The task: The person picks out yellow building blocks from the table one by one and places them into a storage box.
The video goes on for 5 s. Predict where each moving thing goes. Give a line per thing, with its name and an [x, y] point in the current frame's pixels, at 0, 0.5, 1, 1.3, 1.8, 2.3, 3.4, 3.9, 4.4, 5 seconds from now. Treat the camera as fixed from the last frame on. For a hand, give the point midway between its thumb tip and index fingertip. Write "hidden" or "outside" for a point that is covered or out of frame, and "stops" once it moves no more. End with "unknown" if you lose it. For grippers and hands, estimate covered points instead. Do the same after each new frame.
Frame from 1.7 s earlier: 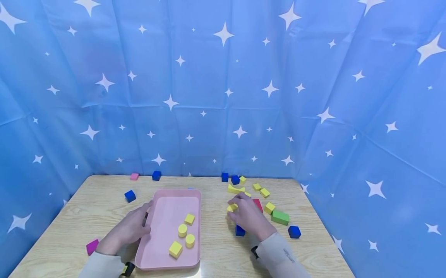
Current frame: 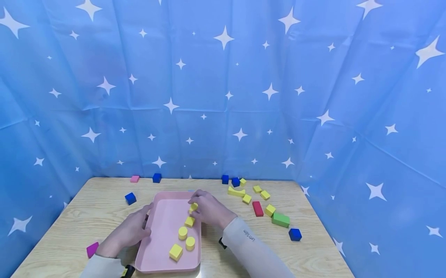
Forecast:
yellow arch block: [236, 192] [236, 192] [236, 192] [236, 192] [236, 192] [236, 192] [230, 198] [227, 198] [217, 198] [200, 202]
right hand: [195, 210] [195, 209] [200, 202] [205, 201] [218, 199] [233, 194] [242, 202] [239, 202] [224, 200] [208, 206]

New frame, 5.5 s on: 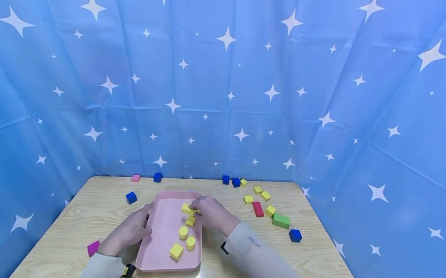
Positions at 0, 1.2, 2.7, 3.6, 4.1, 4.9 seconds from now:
yellow arch block: [190, 210] [188, 225] stops
flat yellow square block: [248, 199] [248, 199] [247, 198] [248, 199] [245, 198] [224, 202]
right hand: [197, 214] [200, 216] [246, 197] [250, 200] [247, 199] [226, 203]

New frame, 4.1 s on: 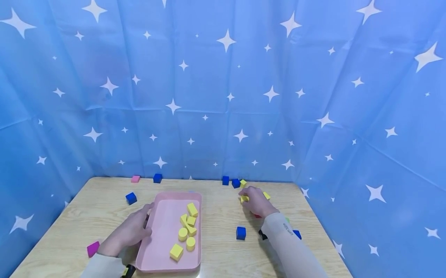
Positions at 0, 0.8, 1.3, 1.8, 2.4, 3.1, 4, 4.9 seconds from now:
flat yellow square block: [245, 198] [224, 203] [211, 208] [193, 212] [174, 224] [169, 240] stops
right hand: [246, 199] [225, 204] [211, 210] [194, 216] [175, 228] [174, 231] [199, 216] [235, 205]

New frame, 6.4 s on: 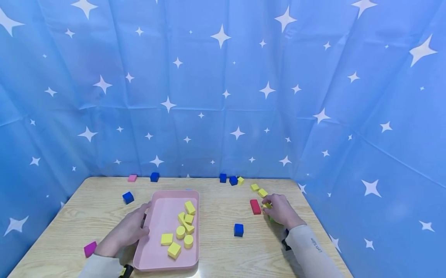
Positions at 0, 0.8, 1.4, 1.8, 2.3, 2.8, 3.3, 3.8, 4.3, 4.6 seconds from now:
thick yellow cuboid block: [268, 205] [265, 203] [253, 202] [243, 206] [229, 212] [207, 220] [191, 239] [187, 251] stops
right hand: [268, 207] [266, 205] [255, 203] [244, 208] [230, 213] [207, 221] [191, 240] [189, 246] [199, 233] [202, 229]

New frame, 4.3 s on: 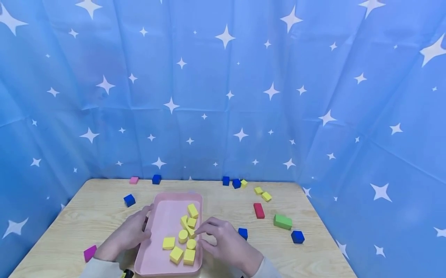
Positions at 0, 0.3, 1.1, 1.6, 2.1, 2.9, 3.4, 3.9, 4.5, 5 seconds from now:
small yellow cube: [244, 183] [244, 183] [244, 183] [244, 183] [244, 183] [243, 185] [244, 186] [243, 186] [229, 187] [214, 189]
right hand: [202, 238] [205, 234] [217, 222] [232, 204] [243, 189] [246, 185] [248, 188] [246, 187] [232, 187] [216, 190]

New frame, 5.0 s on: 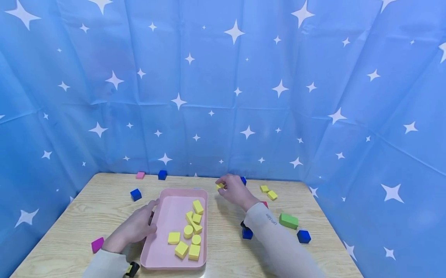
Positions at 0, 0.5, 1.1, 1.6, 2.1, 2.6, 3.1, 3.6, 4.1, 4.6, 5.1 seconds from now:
small yellow cube: [220, 186] [206, 190] [201, 192] [193, 197] stops
right hand: [222, 187] [208, 193] [203, 196] [201, 196] [207, 193] [221, 190] [237, 188] [259, 188] [274, 191] [277, 192] [277, 193]

